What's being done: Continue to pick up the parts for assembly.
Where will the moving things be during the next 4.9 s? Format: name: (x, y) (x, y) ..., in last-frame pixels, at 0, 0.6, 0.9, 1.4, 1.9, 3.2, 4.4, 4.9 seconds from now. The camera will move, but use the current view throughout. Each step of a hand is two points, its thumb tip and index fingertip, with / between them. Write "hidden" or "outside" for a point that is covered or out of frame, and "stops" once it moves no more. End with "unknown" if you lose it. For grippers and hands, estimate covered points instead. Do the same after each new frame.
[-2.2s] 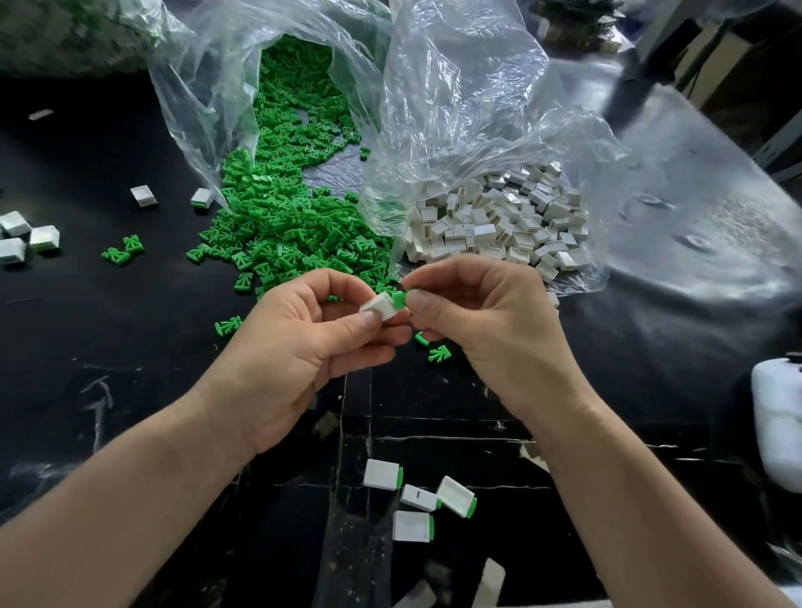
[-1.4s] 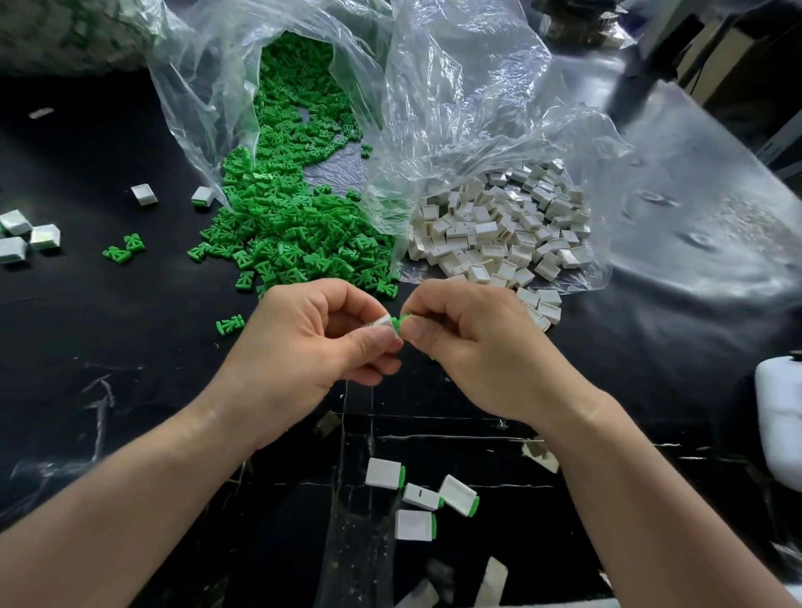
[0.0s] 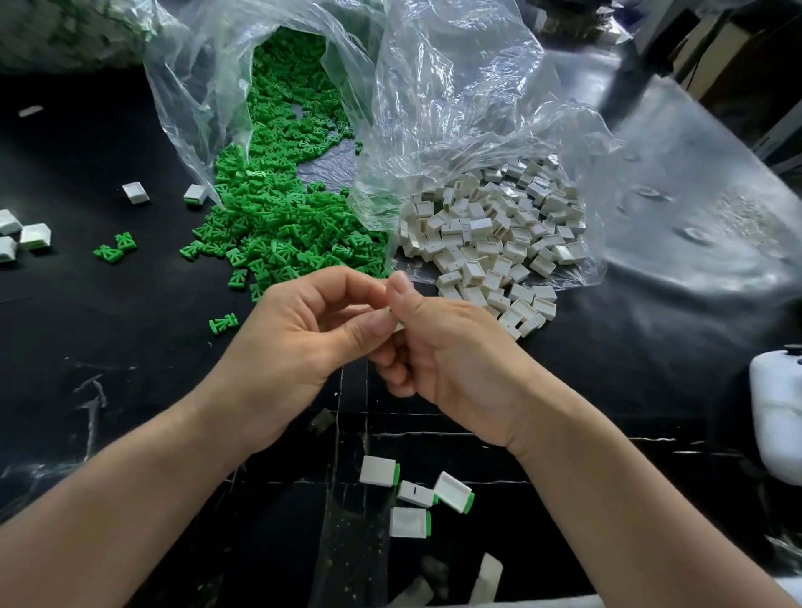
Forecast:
white plastic housing: (397, 325) hidden hidden hidden (381, 319) (431, 469) stops
green plastic clip: hidden hidden hidden hidden (388, 302) (443, 454) stops
white plastic housing: hidden hidden hidden hidden hidden hidden (468, 303) (426, 305)
bunch of green plastic clips: (283, 259) (283, 259) (283, 259) (283, 259) (283, 259) (288, 273) (383, 325) (380, 334)
left hand: (406, 325)/(401, 312) (379, 333)/(398, 328) (376, 318)/(401, 315) (377, 319)/(394, 319) (394, 325)/(396, 310) (319, 285)/(268, 229) (376, 323)/(386, 292) (396, 322)/(396, 302)
right hand: (382, 274)/(362, 346) (373, 308)/(368, 343) (372, 300)/(359, 329) (371, 302)/(354, 333) (400, 271)/(385, 327) (450, 305)/(455, 288) (452, 299)/(456, 280) (372, 335)/(371, 310)

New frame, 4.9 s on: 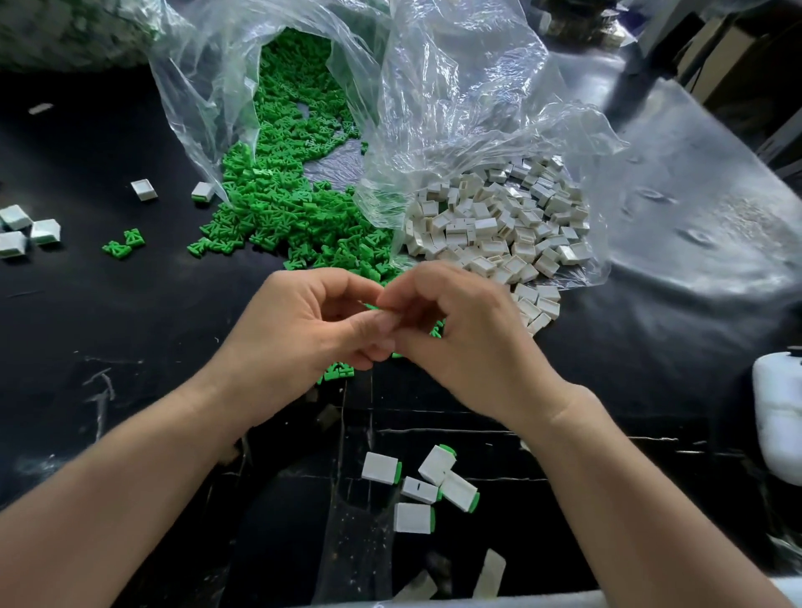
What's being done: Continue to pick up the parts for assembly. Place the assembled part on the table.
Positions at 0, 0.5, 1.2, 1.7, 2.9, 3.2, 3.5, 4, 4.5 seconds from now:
white plastic housing: (431, 303) (372, 304) (373, 303) (375, 302) (379, 343) (376, 352) (372, 298) (374, 316) (376, 334)
green plastic clip: hidden (409, 335) (393, 297) (390, 302) (392, 342) (389, 350) (386, 299) (392, 298) (393, 331)
left hand: (403, 319)/(402, 299) (374, 321)/(380, 295) (396, 324)/(408, 299) (391, 316)/(399, 295) (401, 355)/(391, 354) (390, 363)/(385, 366) (396, 319)/(388, 316) (384, 306)/(401, 307) (400, 351)/(421, 266)
right hand: (378, 332)/(377, 307) (394, 335)/(403, 325) (390, 292)/(391, 289) (387, 301)/(382, 303) (390, 339)/(415, 359) (381, 347)/(428, 364) (384, 302)/(398, 335) (393, 291)/(415, 328) (387, 324)/(416, 353)

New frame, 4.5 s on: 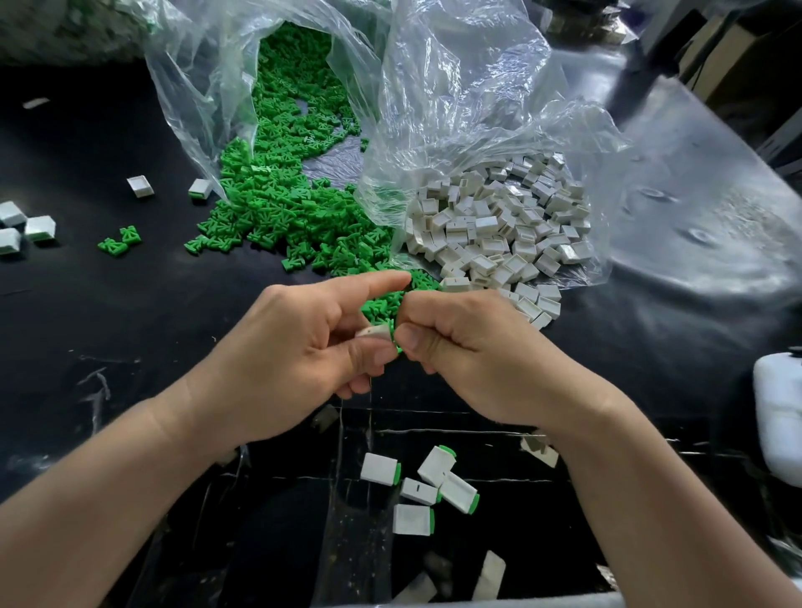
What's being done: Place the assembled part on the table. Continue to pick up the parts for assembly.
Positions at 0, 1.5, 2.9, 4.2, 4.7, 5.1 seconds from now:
white plastic housing: (375, 333) (368, 312) hidden hidden hidden (390, 322)
green plastic clip: (392, 330) (379, 304) hidden hidden hidden (398, 312)
left hand: (399, 351)/(421, 264) (414, 315)/(392, 209) (408, 312)/(404, 300) (393, 332)/(401, 310) (392, 334)/(411, 312) (387, 332)/(404, 308)
right hand: (386, 323)/(416, 353) (382, 302)/(406, 338) (398, 274)/(356, 343) (375, 271)/(331, 313) (369, 280)/(327, 329) (384, 271)/(320, 307)

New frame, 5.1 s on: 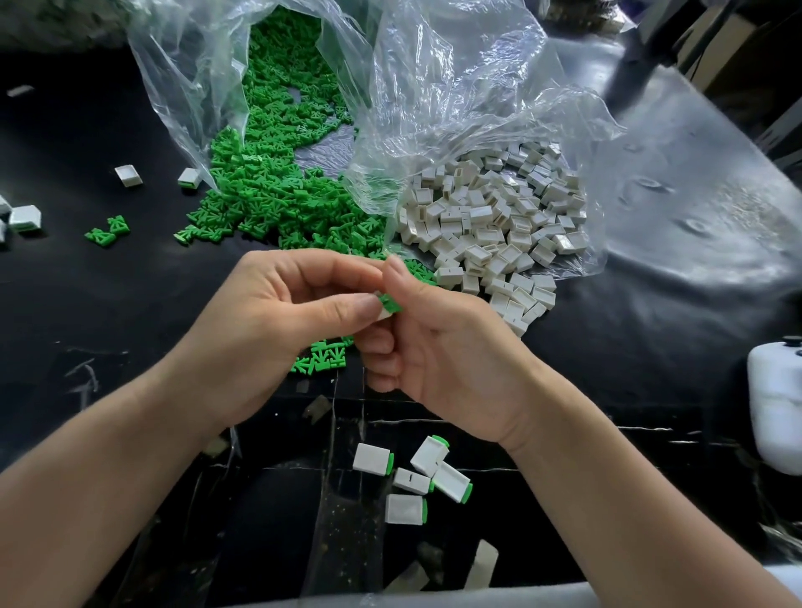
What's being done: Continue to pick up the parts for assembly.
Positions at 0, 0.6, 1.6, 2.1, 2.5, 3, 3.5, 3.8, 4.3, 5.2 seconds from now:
white plastic housing: (382, 312) (379, 313) hidden hidden hidden (390, 331) (392, 432) stops
green plastic clip: (390, 302) (375, 300) hidden hidden hidden (400, 313) (402, 416) stops
white plastic housing: hidden hidden hidden hidden hidden hidden (436, 271) (402, 271) (335, 271) (363, 290)
left hand: (378, 321)/(395, 298) (388, 334)/(400, 304) (373, 318)/(392, 318) (369, 316)/(387, 313) (374, 322)/(384, 311) (393, 330)/(405, 326) (389, 303)/(379, 262) (365, 282)/(364, 283) (346, 277)/(350, 262) (382, 296)/(386, 277)
right hand: (374, 260)/(310, 297) (375, 275)/(365, 333) (360, 276)/(351, 334) (357, 277)/(331, 315) (360, 275)/(336, 318) (436, 232)/(437, 256) (424, 274)/(420, 263) (372, 319)/(366, 286) (383, 291)/(370, 277) (376, 287)/(377, 292)

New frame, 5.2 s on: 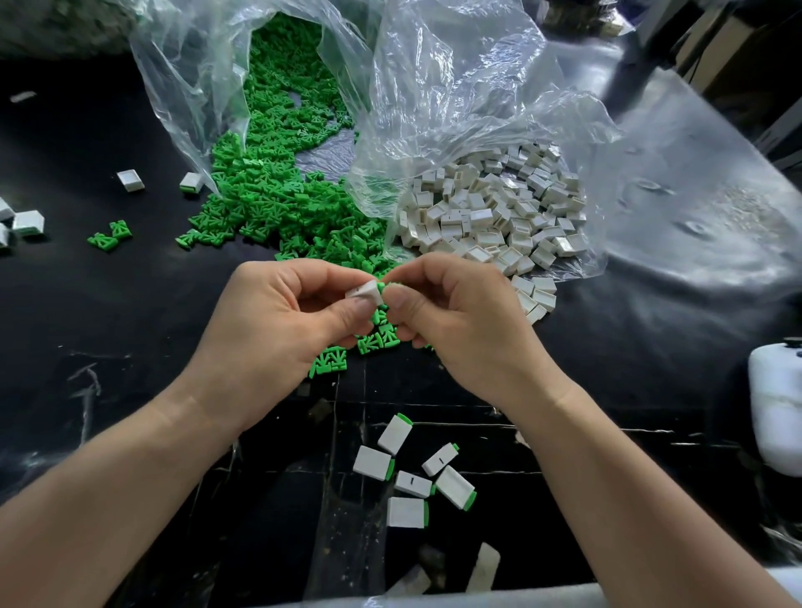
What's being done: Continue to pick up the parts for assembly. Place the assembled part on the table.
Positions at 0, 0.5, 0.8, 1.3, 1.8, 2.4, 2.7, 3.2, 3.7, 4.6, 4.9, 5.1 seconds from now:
white plastic housing: (365, 293) (363, 287) (363, 301) (372, 282) (374, 295) (377, 310) hidden hidden hidden (415, 453) stops
green plastic clip: (381, 288) (382, 280) (385, 302) (391, 280) (385, 277) (374, 298) hidden hidden hidden (425, 436) stops
white plastic housing: hidden hidden hidden hidden hidden hidden hidden hidden hidden (470, 285) (477, 283) (427, 272)
left hand: (384, 299)/(388, 280) (381, 295)/(385, 281) (382, 308)/(382, 299) (383, 295)/(392, 286) (392, 297)/(404, 278) (373, 307)/(401, 306) (381, 316)/(400, 317) (373, 312)/(396, 315) (376, 313)/(397, 318) (431, 370)/(435, 368) (390, 318)/(402, 315) (397, 321)/(394, 274)
right hand: (378, 290)/(378, 296) (383, 279)/(392, 310) (382, 295)/(407, 320) (409, 251)/(385, 308) (389, 260)/(339, 321) (364, 282)/(354, 329) (368, 288)/(365, 330) (364, 286)/(339, 317) (367, 283)/(338, 317) (461, 270)/(461, 261) (462, 276)/(464, 270) (416, 267)/(410, 258)

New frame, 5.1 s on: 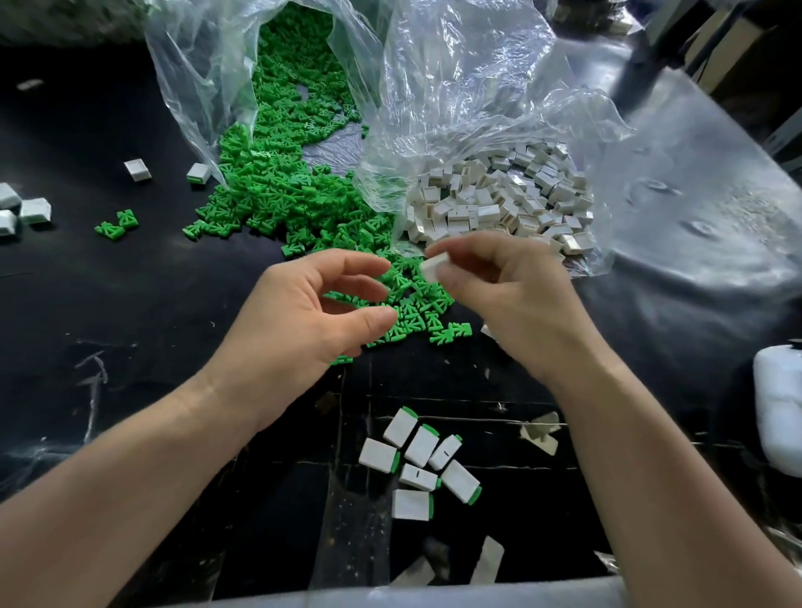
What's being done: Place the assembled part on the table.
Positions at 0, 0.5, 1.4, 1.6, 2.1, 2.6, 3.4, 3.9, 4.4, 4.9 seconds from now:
white plastic housing: (435, 267) (356, 274) (378, 300) (376, 294) (381, 314) (382, 320) (390, 288) (392, 308) (388, 308) (383, 313)
green plastic clip: hidden hidden (391, 295) (388, 290) (395, 313) (398, 304) (402, 287) (398, 295) (385, 295) hidden
left hand: (404, 315)/(402, 267) (374, 283)/(373, 275) (398, 308)/(400, 295) (398, 306)/(399, 290) (398, 326)/(396, 334) (400, 336)/(402, 339) (406, 308)/(413, 294) (392, 296)/(414, 306) (382, 304)/(411, 311) (385, 309)/(407, 317)
right hand: (424, 261)/(418, 252) (369, 323)/(364, 304) (386, 296)/(386, 283) (382, 290)/(388, 315) (394, 303)/(413, 339) (382, 315)/(412, 346) (394, 249)/(359, 324) (398, 264)/(355, 332) (380, 268)/(370, 331) (377, 278)/(344, 325)

